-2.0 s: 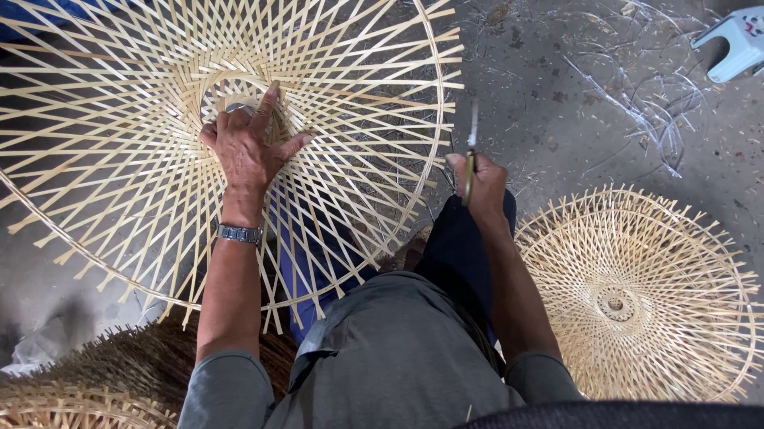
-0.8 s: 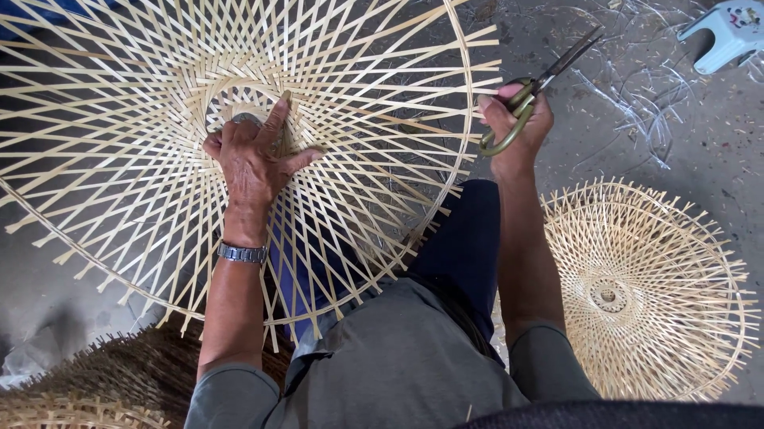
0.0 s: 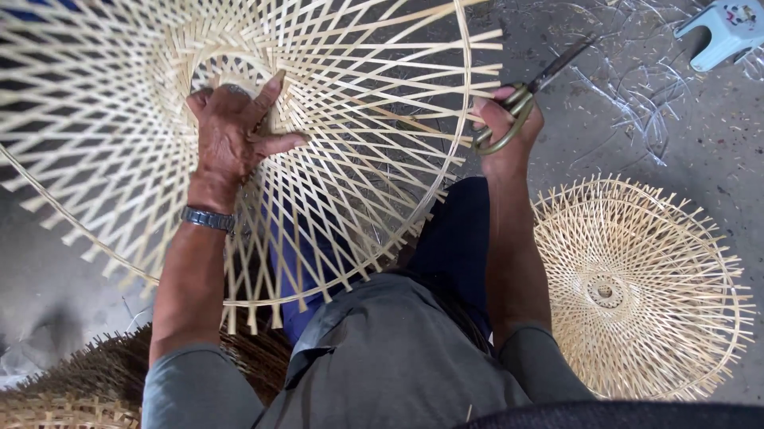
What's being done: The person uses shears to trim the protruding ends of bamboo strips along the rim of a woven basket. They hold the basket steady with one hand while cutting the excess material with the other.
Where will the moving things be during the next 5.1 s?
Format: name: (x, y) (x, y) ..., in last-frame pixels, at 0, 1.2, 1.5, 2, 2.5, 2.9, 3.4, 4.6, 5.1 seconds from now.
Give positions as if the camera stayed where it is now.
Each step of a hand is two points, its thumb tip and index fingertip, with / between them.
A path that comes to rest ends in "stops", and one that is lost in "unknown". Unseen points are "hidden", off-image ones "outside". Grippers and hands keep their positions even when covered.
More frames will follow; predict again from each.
large open-weave bamboo basket: (229, 86) (229, 101) (220, 102) (206, 103) (214, 100) (214, 100) (225, 103) (228, 106) (230, 108)
brass-handled metal shears: (528, 93) (538, 62) (542, 67) (477, 134) (468, 111) (465, 110) (450, 146) stops
left hand: (307, 150)/(284, 81) (305, 138)/(275, 84) (300, 135)/(264, 83) (291, 129)/(251, 74) (296, 131)/(261, 77) (294, 132)/(262, 79) (300, 137)/(270, 88) (306, 137)/(272, 93) (306, 139)/(273, 95)
right hand: (484, 104)/(497, 94) (484, 79)/(505, 69) (496, 77)/(506, 69) (458, 137)/(466, 135) (446, 116)/(455, 128) (445, 119)/(450, 129) (423, 145)/(419, 152) (430, 148)/(444, 165) (430, 146)/(444, 169)

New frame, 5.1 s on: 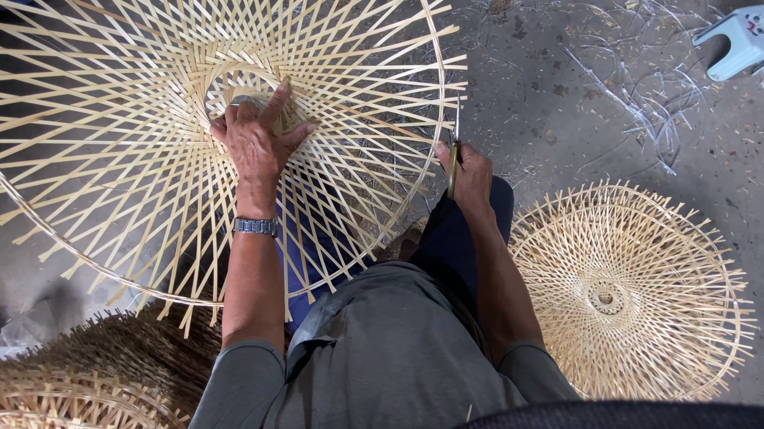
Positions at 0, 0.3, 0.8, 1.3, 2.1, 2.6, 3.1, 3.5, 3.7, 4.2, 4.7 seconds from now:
large open-weave bamboo basket: (242, 99) (244, 101) (244, 93) (249, 93) (250, 94) (248, 94) (254, 98) (258, 101) stops
brass-handled metal shears: (455, 145) (454, 149) (462, 159) (463, 145) (466, 135) (469, 143) (471, 126) (469, 136) (474, 132) (470, 137) (480, 121)
left hand: (316, 132)/(285, 87) (314, 134)/(286, 89) (314, 128)/(291, 83) (318, 131)/(299, 84) (318, 135)/(300, 89) (316, 135)/(298, 90) (321, 139)/(305, 93) (323, 144)/(309, 97) stops
right hand: (438, 145)/(450, 169) (437, 150)/(449, 175) (446, 159)/(459, 173) (448, 146)/(454, 161) (448, 136)/(459, 154) (452, 142)/(465, 161) (452, 127)/(467, 151) (452, 135)/(462, 157) (456, 131)/(463, 153) (452, 139)/(462, 160) (463, 122)/(473, 144)

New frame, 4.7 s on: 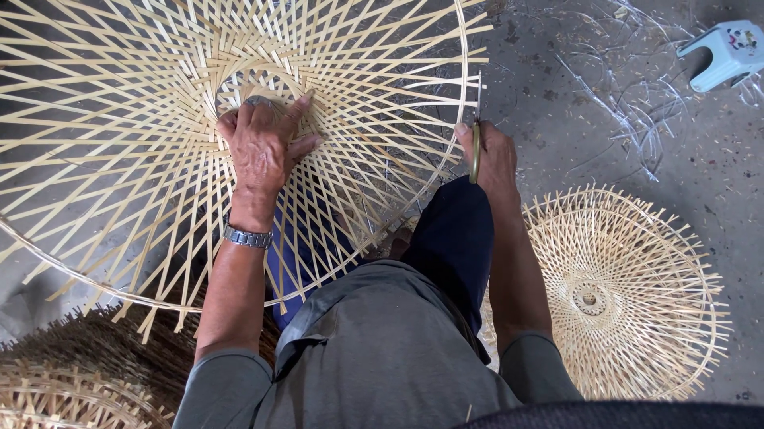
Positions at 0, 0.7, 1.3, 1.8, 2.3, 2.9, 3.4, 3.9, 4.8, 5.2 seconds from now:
large open-weave bamboo basket: (254, 97) (229, 69) (217, 59) (216, 59) (214, 49) (216, 45) (215, 46) (220, 44) (227, 42) (196, 28)
brass-handled metal shears: (477, 124) (471, 147) (475, 130) (473, 111) (481, 121) (488, 99) (488, 99) (500, 106) (517, 75) (522, 109)
left hand: (318, 142)/(307, 97) (314, 122)/(286, 62) (299, 111)/(274, 51) (298, 114)/(274, 54) (295, 108)/(276, 45) (297, 106)/(280, 44) (295, 107)/(281, 44) (300, 103)/(283, 43) (306, 101)/(292, 42) (291, 100)/(269, 33)
right hand: (461, 124)/(469, 146) (448, 139)/(444, 146) (465, 129)/(461, 142) (454, 109)/(452, 126) (466, 120)/(461, 139) (473, 94)/(469, 114) (470, 94)/(467, 119) (484, 103)/(478, 121) (497, 76)/(497, 106) (492, 111)/(491, 113)

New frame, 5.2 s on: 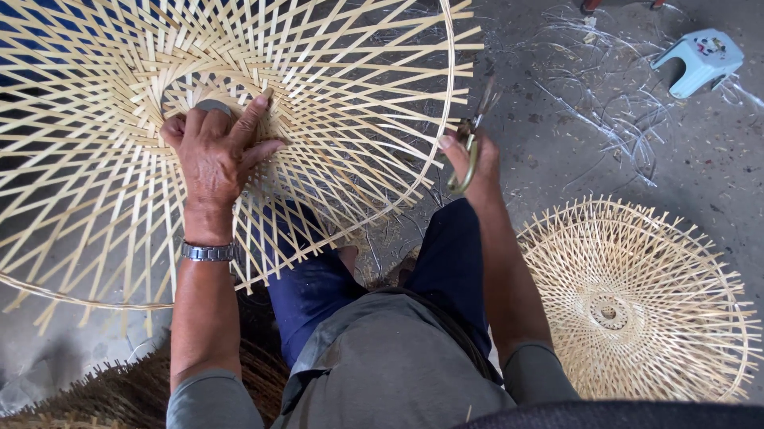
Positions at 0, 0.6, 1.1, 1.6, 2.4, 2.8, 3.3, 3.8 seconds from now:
large open-weave bamboo basket: (205, 102) (217, 92) (209, 94) (204, 90) (204, 100) (203, 111) (198, 124) (203, 138)
brass-handled metal shears: (470, 135) (458, 147) (449, 130) (458, 134) (444, 129) (436, 143) (430, 151) (426, 167)
left hand: (282, 148)/(260, 100) (299, 131)/(244, 78) (292, 133)/(237, 78) (287, 135)/(235, 76) (284, 144)/(235, 85) (281, 155)/(237, 98) (274, 170)/(230, 112) (276, 180)/(235, 123)
right hand: (446, 139)/(447, 141) (446, 151)/(444, 153) (433, 129)/(432, 137) (444, 137)/(442, 146) (431, 132)/(428, 143) (423, 147)/(420, 157) (417, 154)/(417, 171) (416, 168)/(414, 179)

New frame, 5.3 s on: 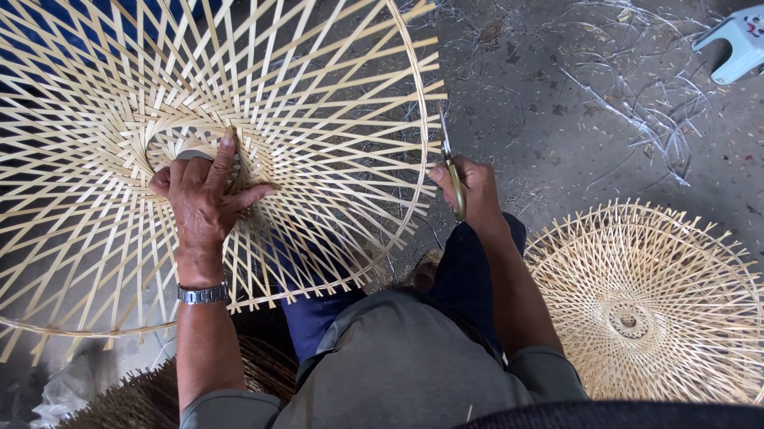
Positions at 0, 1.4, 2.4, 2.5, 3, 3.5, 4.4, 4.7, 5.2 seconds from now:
large open-weave bamboo basket: (191, 154) (217, 148) stops
brass-handled metal shears: (450, 161) (473, 169) (461, 159) (460, 159) (459, 161) (458, 156) (462, 150) (462, 146) (464, 153)
left hand: (275, 194)/(232, 135) (304, 170)/(236, 118) (301, 179)/(241, 123) (299, 178)/(242, 122) (296, 182)/(242, 120) (298, 185)/(246, 126) (297, 187)/(249, 128) (299, 188)/(252, 129) (291, 189)/(243, 131)
right hand: (436, 168)/(442, 185) (461, 173)/(453, 173) (445, 164)/(451, 184) (443, 167)/(451, 187) (447, 164)/(450, 175) (443, 158)/(445, 177) (449, 152)/(451, 168) (449, 148)/(453, 167) (447, 155)/(454, 175)

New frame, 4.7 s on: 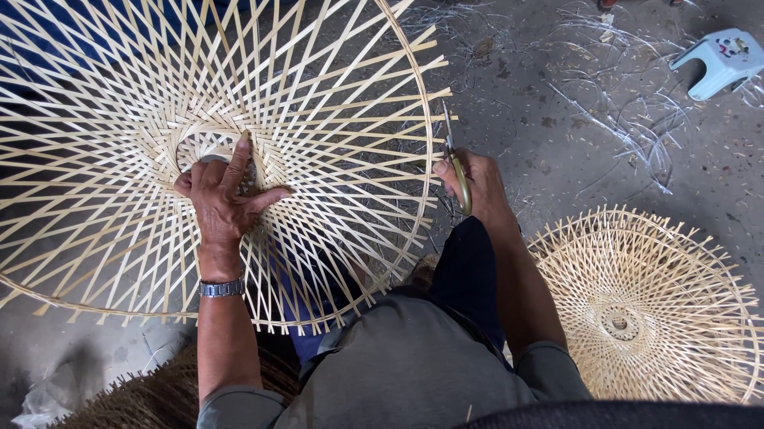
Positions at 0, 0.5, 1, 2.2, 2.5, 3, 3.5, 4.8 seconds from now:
large open-weave bamboo basket: (211, 158) (207, 158) (209, 162) (245, 167) (239, 164) (236, 165) (233, 163) (223, 146)
brass-handled metal shears: (452, 157) (454, 164) (443, 162) (473, 196) (461, 194) (442, 170) (443, 168) (452, 169)
left hand: (293, 198)/(247, 139) (285, 198)/(239, 141) (283, 207)/(248, 149) (320, 182)/(265, 136) (316, 181)/(264, 131) (313, 185)/(264, 133) (310, 187)/(261, 133) (296, 187)/(261, 126)
right hand: (439, 159)/(444, 178) (438, 166)/(445, 185) (431, 164)/(436, 176) (460, 197)/(458, 202) (446, 193)/(450, 197) (428, 172)/(435, 183) (429, 172)/(436, 188) (440, 170)/(443, 182)

